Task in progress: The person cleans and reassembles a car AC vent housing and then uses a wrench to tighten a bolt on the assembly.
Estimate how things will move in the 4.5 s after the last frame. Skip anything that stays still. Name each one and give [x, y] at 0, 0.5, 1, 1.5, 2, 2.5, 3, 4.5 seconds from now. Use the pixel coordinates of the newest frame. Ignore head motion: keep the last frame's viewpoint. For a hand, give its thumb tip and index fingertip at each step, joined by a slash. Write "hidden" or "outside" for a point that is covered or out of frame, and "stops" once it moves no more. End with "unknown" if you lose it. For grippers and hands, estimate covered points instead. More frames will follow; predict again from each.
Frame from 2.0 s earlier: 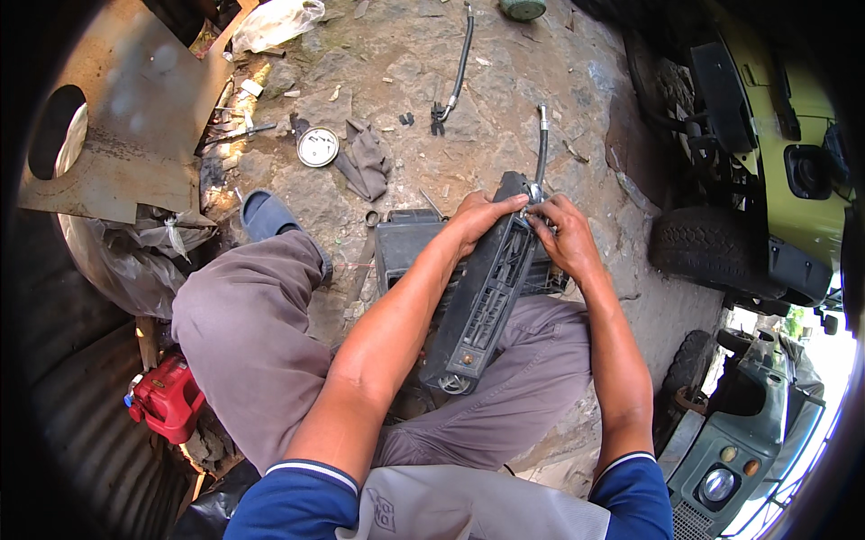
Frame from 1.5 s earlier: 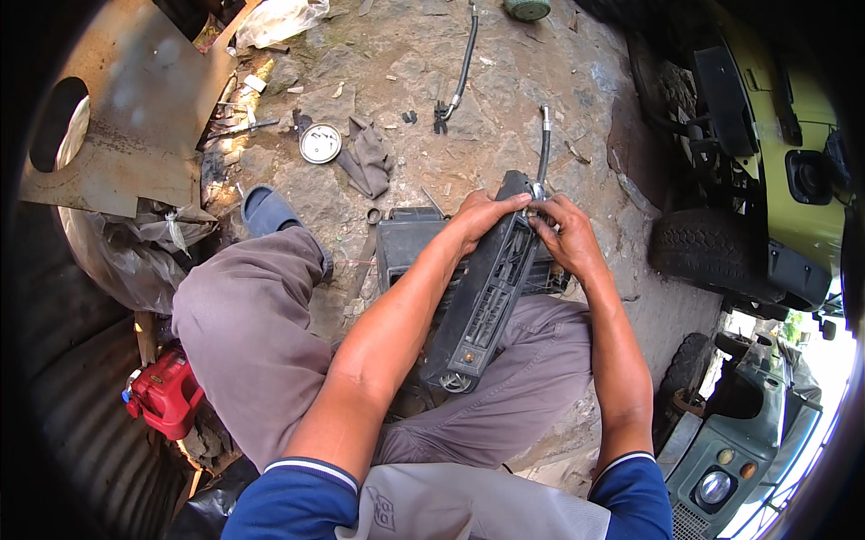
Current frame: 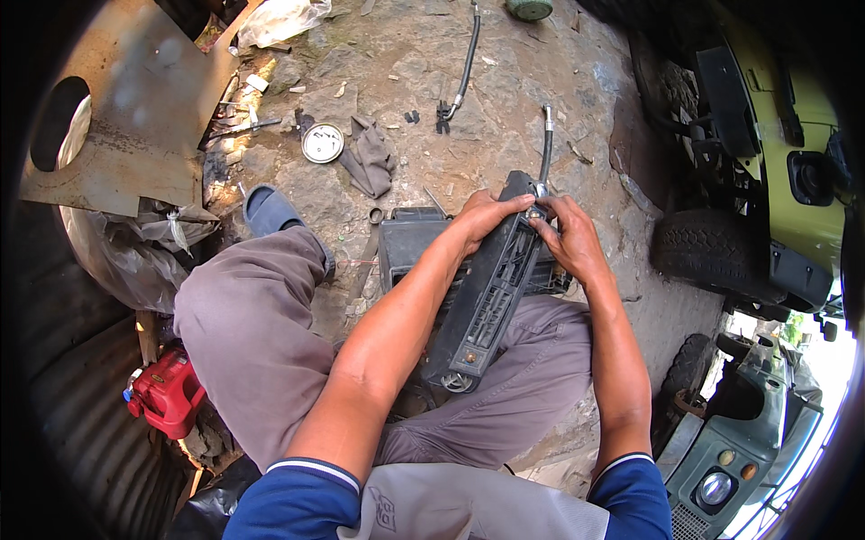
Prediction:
black AC vent panel: [492, 288] [490, 287] [492, 287] [492, 287] [491, 288] [486, 288] [483, 282] [457, 226]
left hand: [531, 199]/[522, 214] [530, 198]/[521, 214] [534, 200]/[523, 214] [535, 201]/[520, 214] [532, 200]/[522, 215] [527, 198]/[518, 214] [513, 191]/[508, 206] [505, 160]/[501, 174]
right hand: [538, 222]/[543, 212] [546, 230]/[548, 221] [541, 224]/[548, 217] [538, 223]/[545, 212] [537, 221]/[546, 212] [531, 215]/[542, 214] [607, 208]/[603, 212] [470, 296]/[470, 293]

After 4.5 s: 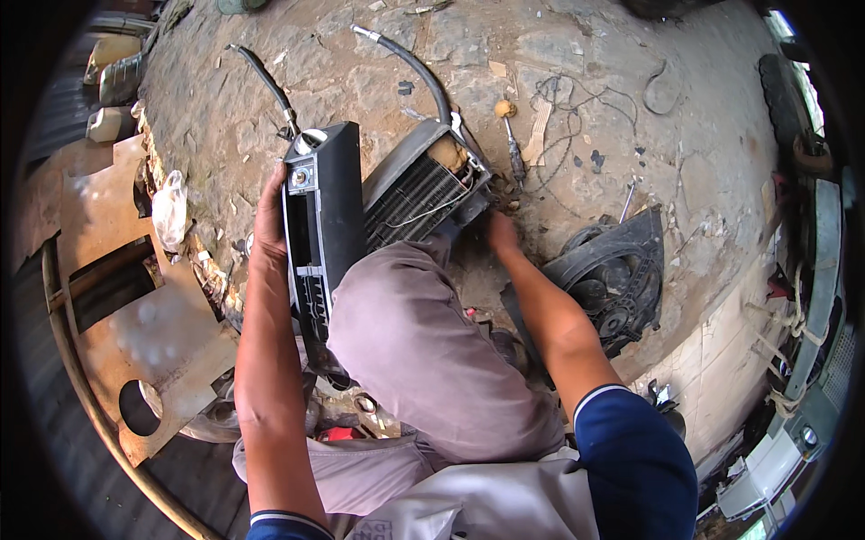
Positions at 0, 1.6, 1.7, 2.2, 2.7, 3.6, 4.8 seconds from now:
black AC vent panel: [320, 243] [364, 254] [364, 255] [370, 251] [372, 255] [374, 254] [379, 252]
silver open-end wrench: hidden [392, 137] [381, 139] [386, 173] [371, 176] [372, 142] [381, 145]
left hand: [285, 162]/[313, 160] [313, 159]/[345, 158] [313, 160]/[346, 158] [315, 159]/[347, 162] [312, 161]/[343, 161] [323, 160]/[350, 165] [324, 161]/[350, 165]
right hand: [486, 220]/[487, 216] [393, 147]/[399, 146] [386, 146]/[390, 146] [393, 176]/[402, 180] [368, 176]/[380, 184] [384, 140]/[403, 134] [390, 145]/[415, 138]

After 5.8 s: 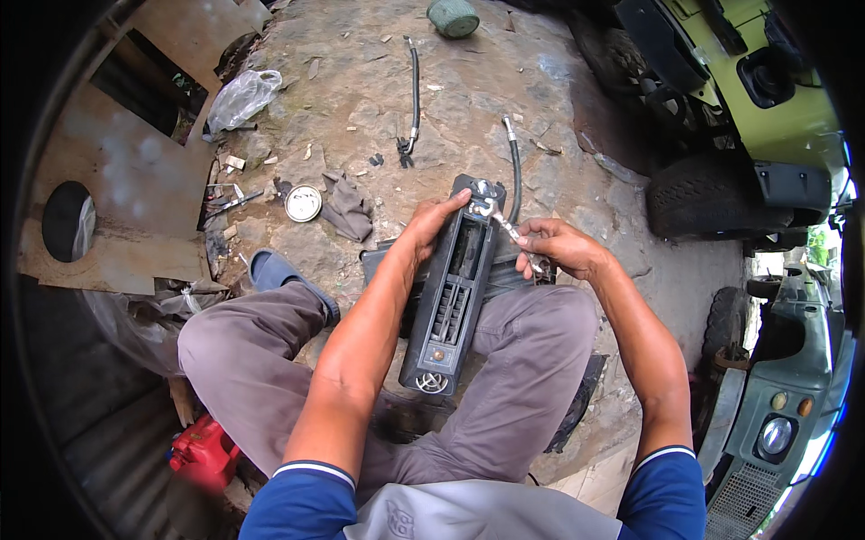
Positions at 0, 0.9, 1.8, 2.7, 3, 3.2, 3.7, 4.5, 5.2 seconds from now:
silver open-end wrench: [511, 232] [484, 205] [482, 205] [477, 203] [477, 206] [488, 206] [510, 216] [503, 250] [512, 235]
right hand: [519, 239]/[517, 246] [494, 217]/[490, 202] [486, 219]/[494, 204] [484, 217]/[493, 205] [479, 216]/[494, 205] [496, 213]/[513, 214] [518, 219]/[522, 214] [500, 243]/[498, 257] [504, 229]/[512, 245]

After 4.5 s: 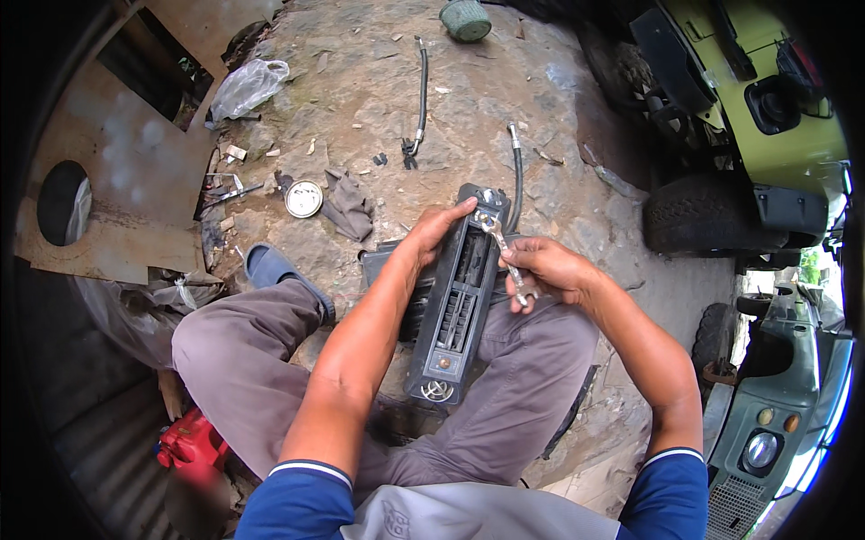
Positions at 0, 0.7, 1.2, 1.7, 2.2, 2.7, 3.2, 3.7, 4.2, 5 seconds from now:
silver open-end wrench: [508, 259] [516, 244] [521, 244] [527, 236] [511, 247] [530, 244] [522, 243] [506, 256] [529, 237] [527, 241]
right hand: [506, 252]/[503, 266] [509, 238]/[515, 254] [518, 237]/[521, 255] [519, 232]/[528, 247] [502, 234]/[501, 253] [521, 237]/[523, 251] [513, 236]/[518, 252] [503, 243]/[498, 260] [521, 233]/[528, 247] [517, 232]/[526, 252]

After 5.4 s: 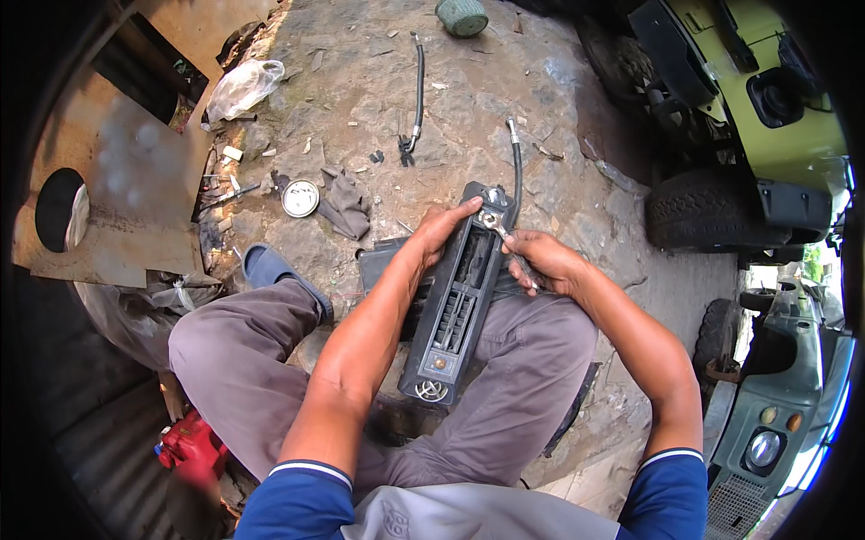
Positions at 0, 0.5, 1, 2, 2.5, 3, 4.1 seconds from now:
silver open-end wrench: [512, 250] [526, 226] [524, 228] [522, 221] [519, 234] [584, 252] hidden
left hand: [478, 201]/[478, 221] [482, 204]/[484, 218] [489, 207]/[488, 224] [484, 201]/[486, 217] [482, 202]/[482, 218] [486, 197]/[485, 213] [476, 298]/[451, 228]
right hand: [507, 240]/[506, 251] [524, 227]/[527, 238] [521, 229]/[533, 243] [520, 223]/[536, 236] [514, 230]/[522, 249] [568, 241]/[577, 259] [522, 299]/[532, 294]

